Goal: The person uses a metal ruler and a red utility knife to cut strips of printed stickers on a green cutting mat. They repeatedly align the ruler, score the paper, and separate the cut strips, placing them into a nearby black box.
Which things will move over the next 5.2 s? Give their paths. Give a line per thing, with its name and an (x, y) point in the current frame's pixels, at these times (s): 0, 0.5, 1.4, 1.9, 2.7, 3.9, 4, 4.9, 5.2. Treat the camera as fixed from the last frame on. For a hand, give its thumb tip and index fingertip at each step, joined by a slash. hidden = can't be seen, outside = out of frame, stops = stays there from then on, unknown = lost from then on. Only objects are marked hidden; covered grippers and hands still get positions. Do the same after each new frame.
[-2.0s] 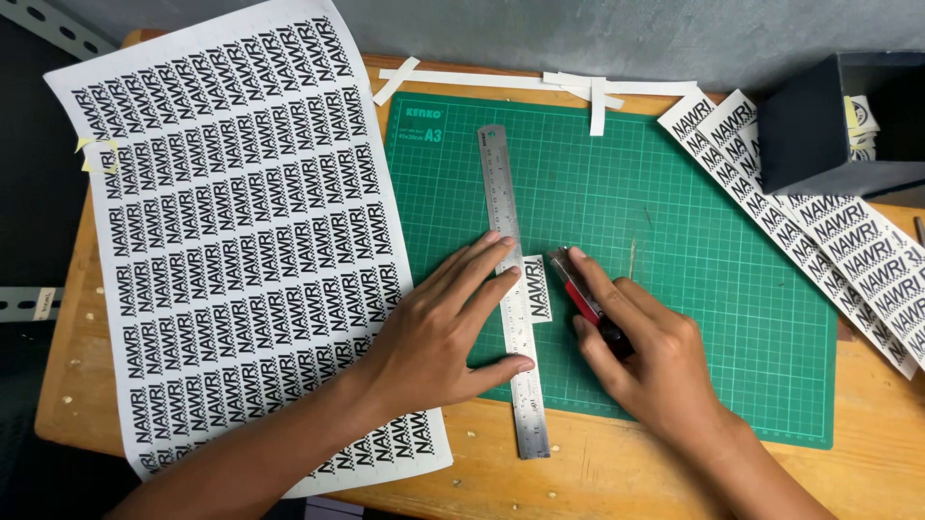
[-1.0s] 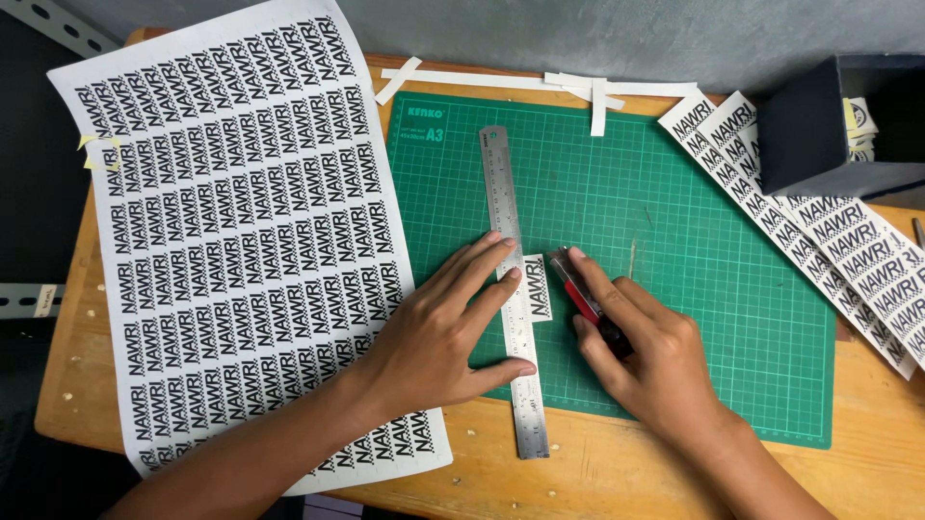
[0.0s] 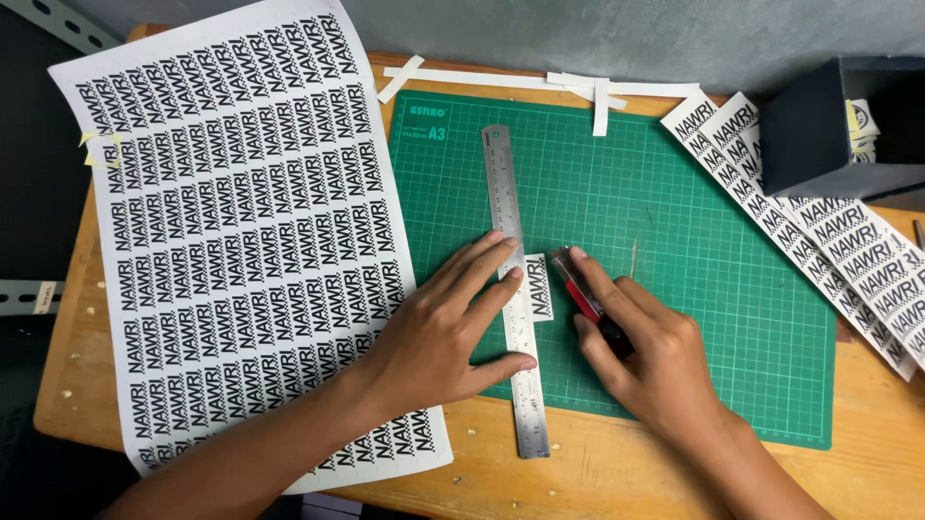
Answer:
red utility knife: (584, 300) (583, 301) (551, 292) (532, 295) (542, 336) (583, 342) (588, 345) (897, 301) outside
single NAWRI sticker: (539, 287) (539, 287) (539, 287) (539, 287) (539, 287) (553, 311) (558, 313) (901, 188) hidden
left hand: (540, 360)/(522, 278) (539, 361)/(522, 277) (531, 357)/(514, 284) (524, 362)/(512, 290) (528, 354)/(515, 287) (535, 353)/(556, 282) (538, 350)/(557, 281) (736, 312)/(895, 206) (917, 252)/outside
right hand: (580, 320)/(577, 252) (580, 320)/(577, 252) (555, 316)/(549, 260) (549, 320)/(536, 263) (559, 386)/(551, 319) (577, 379)/(554, 327) (581, 382)/(559, 332) (890, 309)/(911, 232) outside

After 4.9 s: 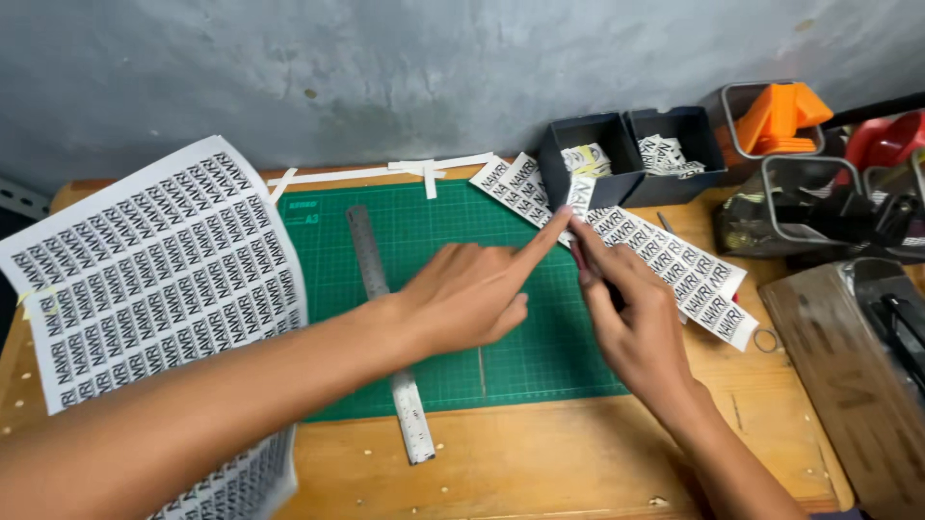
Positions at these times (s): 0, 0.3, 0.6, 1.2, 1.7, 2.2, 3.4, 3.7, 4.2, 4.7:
red utility knife: (587, 264) (672, 229) (678, 224) (464, 348) (383, 367) (296, 394) (533, 275) (492, 298) (479, 309) (475, 314)
long strip of NAWRI stickers: (567, 231) (567, 231) (567, 231) (567, 231) (567, 231) (567, 231) (539, 249) (501, 254) (493, 263) (484, 268)
large sheet of NAWRI stickers: (166, 325) (166, 325) (166, 325) (166, 325) (171, 364) (128, 370) (103, 364) stops
left hand: (518, 300)/(566, 208) (626, 237)/(663, 156) (635, 225)/(670, 150) (467, 377)/(446, 303) (377, 399)/(359, 332) (311, 450)/(246, 376) (484, 312)/(463, 255) (443, 337)/(403, 272) (437, 312)/(409, 253) (441, 311)/(403, 242)
right hand: (586, 270)/(575, 220) (673, 218)/(669, 169) (681, 220)/(684, 167) (473, 370)/(450, 313) (387, 388)/(367, 343) (300, 410)/(273, 362) (527, 292)/(536, 260) (491, 319)/(495, 263) (480, 329)/(481, 298) (472, 333)/(472, 302)

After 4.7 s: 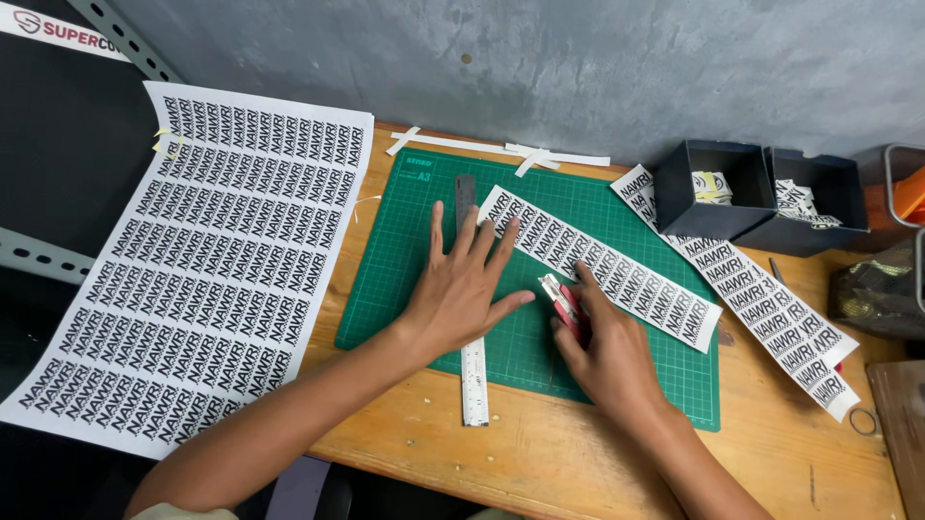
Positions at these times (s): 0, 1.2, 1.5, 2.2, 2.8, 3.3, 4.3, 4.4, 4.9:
metal ruler: (470, 296) (478, 314) (533, 306) (566, 317) (576, 325) stops
red utility knife: (565, 309) (569, 310) (580, 300) (611, 288) (615, 309) (639, 293) stops
long strip of NAWRI stickers: (597, 264) (473, 260) (472, 259) (467, 294) (465, 299) stops
left hand: (536, 296)/(517, 221) (485, 314)/(495, 266) (549, 311)/(552, 254) (575, 316)/(575, 265) (584, 328)/(570, 272) (599, 335)/(573, 267) (597, 341)/(579, 266) stops
right hand: (558, 327)/(565, 297) (560, 331)/(563, 301) (573, 323)/(575, 300) (606, 311)/(607, 286) (612, 327)/(612, 304) (623, 301)/(622, 279) stops

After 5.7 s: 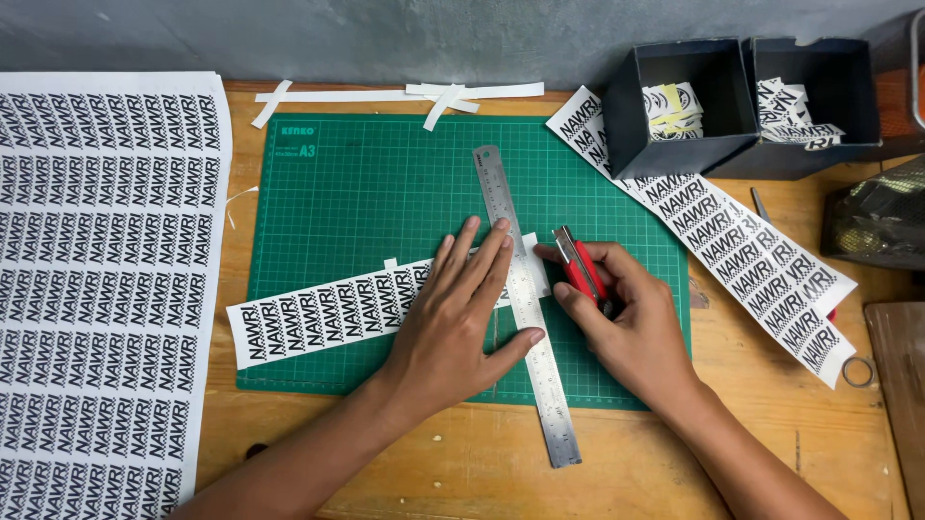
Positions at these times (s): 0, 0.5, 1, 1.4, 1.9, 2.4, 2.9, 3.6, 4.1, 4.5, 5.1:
red utility knife: (580, 267) (578, 268) (578, 268) (579, 268) (579, 268) (578, 268) (597, 254) stops
right hand: (558, 284)/(556, 255) (556, 288)/(556, 257) (557, 288)/(554, 258) (556, 288)/(554, 258) (556, 288)/(554, 258) (556, 287)/(554, 258) (583, 287)/(589, 228) (589, 270)/(593, 227) stops

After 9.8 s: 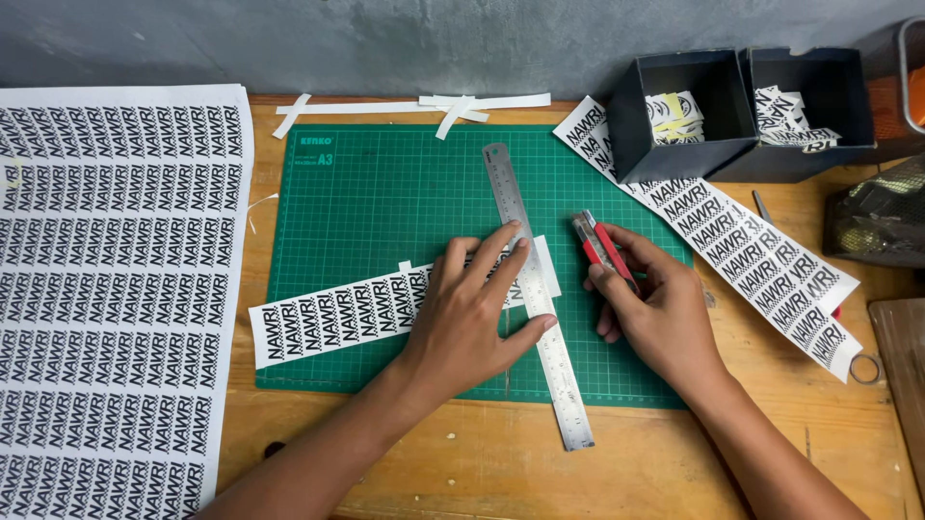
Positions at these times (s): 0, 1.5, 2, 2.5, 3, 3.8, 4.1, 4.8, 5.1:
metal ruler: (535, 293) (528, 287) (531, 288) (530, 289) (532, 289) (512, 296) (512, 293) (505, 304) (502, 309)
red utility knife: (604, 251) (603, 251) (559, 266) (549, 268) (567, 333) (542, 313) (531, 324) (570, 233) (613, 233)
small white paper offcut: hidden hidden hidden hidden hidden (495, 315) (493, 326) (531, 223) hidden
left hand: (549, 320)/(524, 250) (543, 316)/(521, 252) (543, 320)/(522, 252) (546, 319)/(522, 251) (550, 314)/(524, 255) (519, 347)/(504, 258) (507, 332)/(506, 259) (514, 336)/(496, 254) (511, 342)/(490, 267)
right hand: (596, 272)/(597, 230) (596, 273)/(600, 228) (561, 293)/(557, 235) (561, 292)/(551, 234) (584, 368)/(572, 300) (506, 343)/(536, 320) (507, 336)/(528, 329) (544, 252)/(557, 250) (582, 245)/(586, 247)

